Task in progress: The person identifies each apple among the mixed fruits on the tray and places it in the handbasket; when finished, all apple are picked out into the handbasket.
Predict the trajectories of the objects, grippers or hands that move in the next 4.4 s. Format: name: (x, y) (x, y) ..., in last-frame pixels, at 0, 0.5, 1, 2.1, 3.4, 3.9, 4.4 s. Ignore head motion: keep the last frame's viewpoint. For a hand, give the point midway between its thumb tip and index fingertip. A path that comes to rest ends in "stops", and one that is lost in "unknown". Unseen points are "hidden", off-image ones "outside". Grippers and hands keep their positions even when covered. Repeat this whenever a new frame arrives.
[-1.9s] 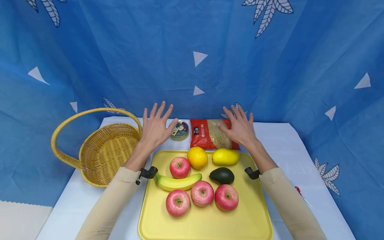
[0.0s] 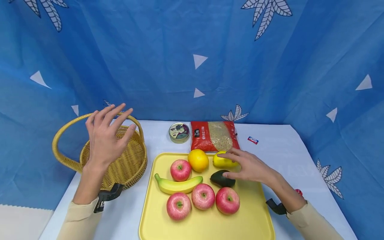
left hand: (130, 117) (102, 113) (89, 115) (70, 122) (58, 130) stops
right hand: (221, 168) (220, 181) (221, 185) (224, 203) (220, 206) stops

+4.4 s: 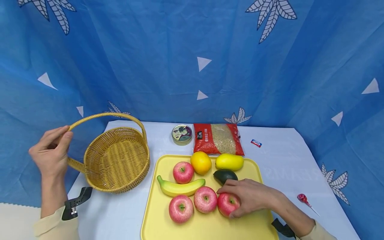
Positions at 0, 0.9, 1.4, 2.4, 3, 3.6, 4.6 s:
red apple: (229, 204) (228, 199) (226, 192) (216, 181) (209, 179) (197, 175) (183, 170)
right hand: (222, 208) (221, 201) (219, 195) (210, 183) (202, 181) (190, 178) (176, 172)

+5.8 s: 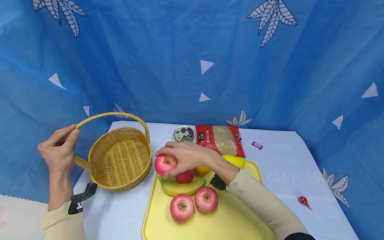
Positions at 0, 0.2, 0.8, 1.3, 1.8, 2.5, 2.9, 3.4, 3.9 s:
red apple: (166, 165) (165, 163) (159, 158) (152, 158) (144, 158) (139, 157) (136, 157) (132, 158) (131, 159)
right hand: (159, 168) (158, 166) (152, 161) (144, 161) (137, 160) (132, 159) (128, 159) (125, 159) (123, 160)

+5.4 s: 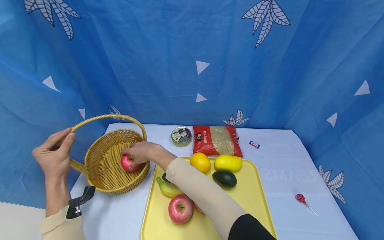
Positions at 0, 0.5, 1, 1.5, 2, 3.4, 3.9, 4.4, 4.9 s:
right hand: (122, 164) (122, 164) (123, 158) (122, 156) (122, 155) (124, 157) (136, 166) (157, 175) (174, 180)

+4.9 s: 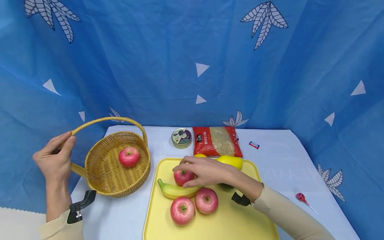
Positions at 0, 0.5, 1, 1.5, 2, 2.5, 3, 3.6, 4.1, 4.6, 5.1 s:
right hand: (176, 181) (189, 186) (195, 194) (196, 200) (198, 202) (200, 205) (201, 206) (201, 209) stops

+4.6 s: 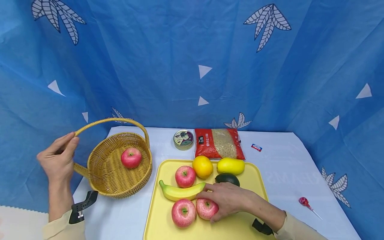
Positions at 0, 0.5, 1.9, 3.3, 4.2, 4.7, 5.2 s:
pale pink-red apple: (207, 207) (207, 207) (206, 207) (206, 203) (206, 201) (205, 199) (203, 198)
right hand: (201, 213) (201, 212) (200, 211) (200, 208) (200, 207) (200, 205) (197, 203)

